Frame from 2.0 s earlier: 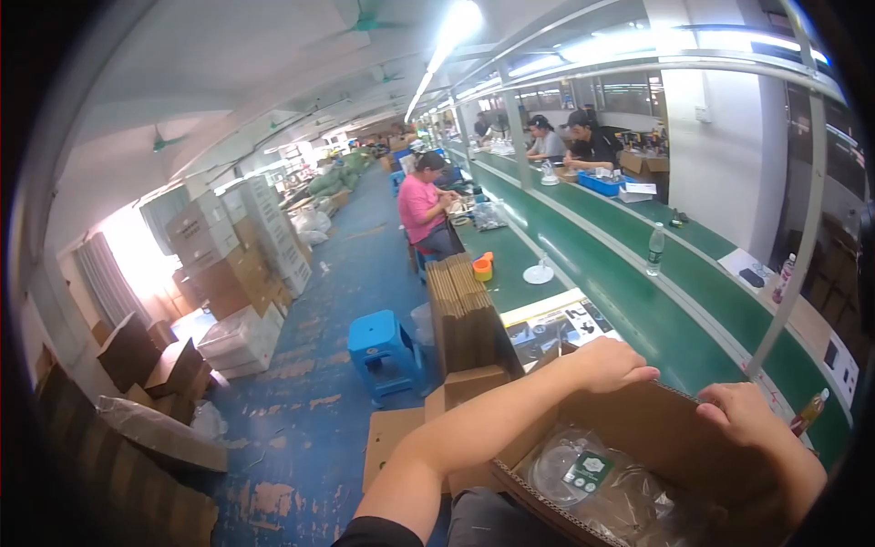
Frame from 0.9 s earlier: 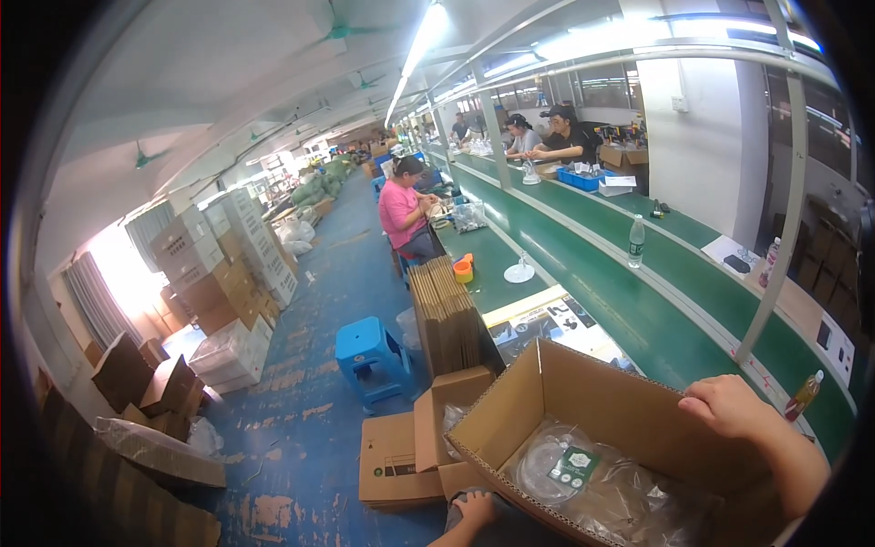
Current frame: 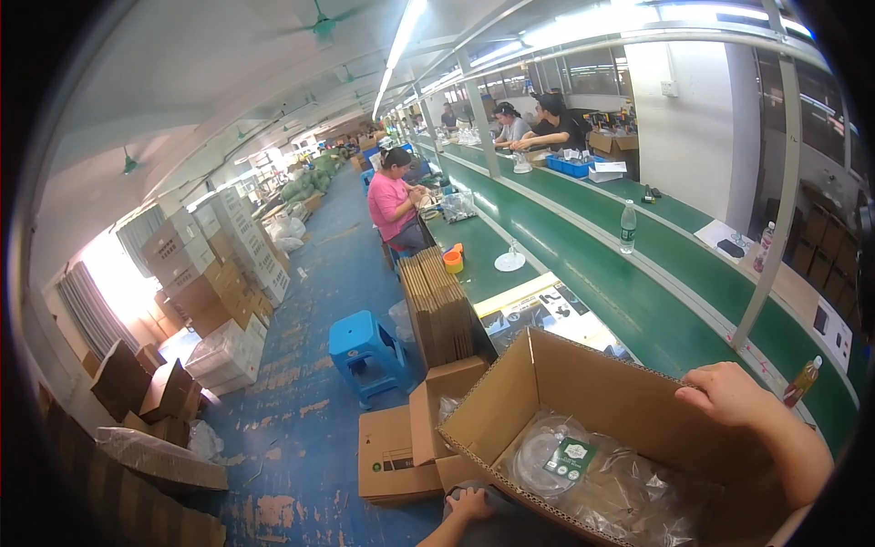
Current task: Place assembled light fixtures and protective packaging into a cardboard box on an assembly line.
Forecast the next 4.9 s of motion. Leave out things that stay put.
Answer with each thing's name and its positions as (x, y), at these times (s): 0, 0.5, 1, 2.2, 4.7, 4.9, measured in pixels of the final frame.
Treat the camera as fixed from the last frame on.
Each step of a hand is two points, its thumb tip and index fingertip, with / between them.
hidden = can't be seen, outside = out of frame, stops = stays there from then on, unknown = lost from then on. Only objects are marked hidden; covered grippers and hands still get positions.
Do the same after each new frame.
left hand: (496, 495)/(486, 482) (504, 506)/(496, 490) (500, 507)/(482, 486) (481, 515)/(465, 502) unknown

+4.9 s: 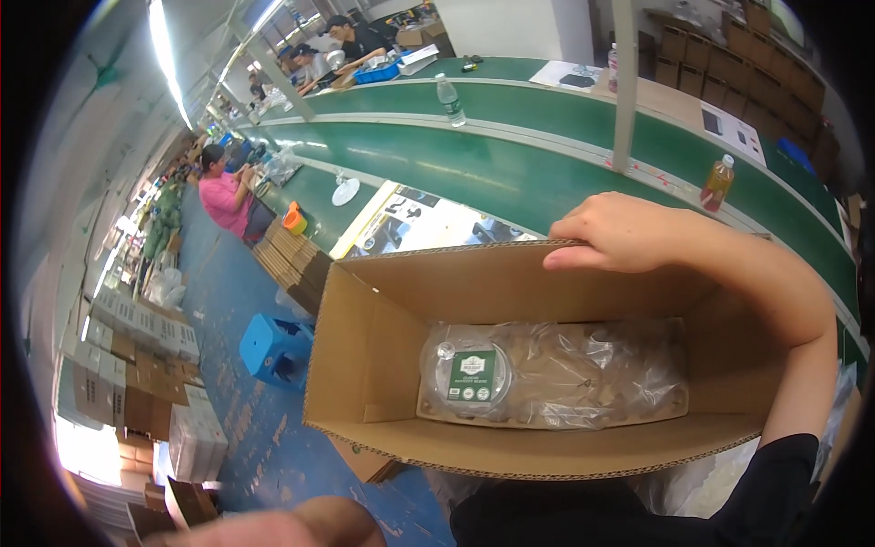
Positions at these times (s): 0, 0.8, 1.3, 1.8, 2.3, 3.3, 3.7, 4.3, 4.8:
right hand: (552, 265)/(585, 252) (556, 273)/(528, 225) (562, 275)/(543, 224) (574, 278)/(555, 228) (571, 277)/(553, 225) (568, 282)/(550, 210) (568, 281)/(548, 208) (576, 281)/(543, 214) (570, 282)/(542, 220)

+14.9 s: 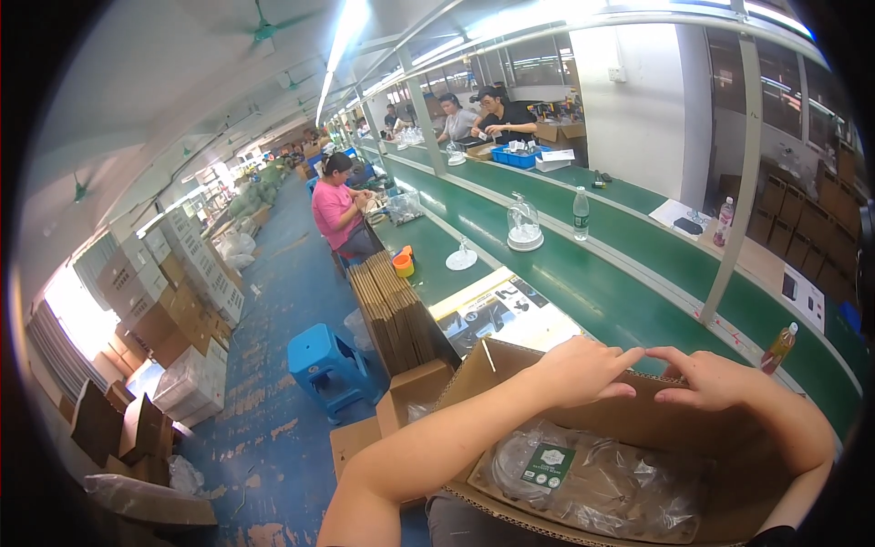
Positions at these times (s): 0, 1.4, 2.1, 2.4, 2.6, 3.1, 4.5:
right hand: (658, 403)/(653, 353) (659, 402)/(652, 357) (657, 402)/(651, 359) (657, 402)/(651, 362) (656, 402)/(651, 364) (656, 401)/(651, 368) (656, 400)/(652, 378)

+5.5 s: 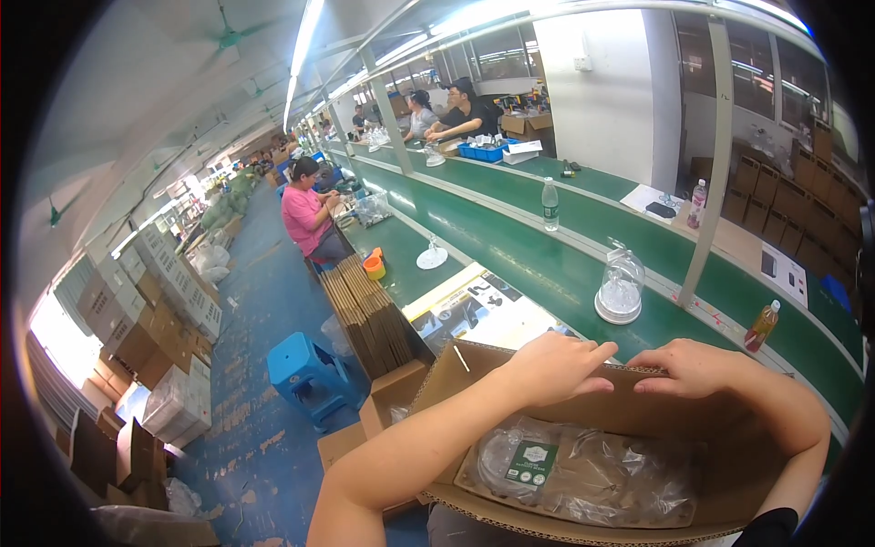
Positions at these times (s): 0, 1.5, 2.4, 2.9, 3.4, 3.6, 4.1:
clear dome lamp with white base: (619, 287) (669, 313) (678, 287) (625, 191) (622, 248) (607, 247) (662, 296)
left hand: (607, 386)/(600, 353) (602, 384)/(590, 359) (608, 375)/(595, 352) (605, 312)/(600, 293) (559, 356)/(585, 349) (564, 363)/(584, 355) (704, 466)/(692, 418)
right hand: (638, 392)/(633, 369) (692, 284)/(694, 273) (687, 249)/(693, 241) (628, 58)/(667, 74) (607, 61)/(660, 76) (629, 76)/(662, 91) (686, 147)/(701, 185)

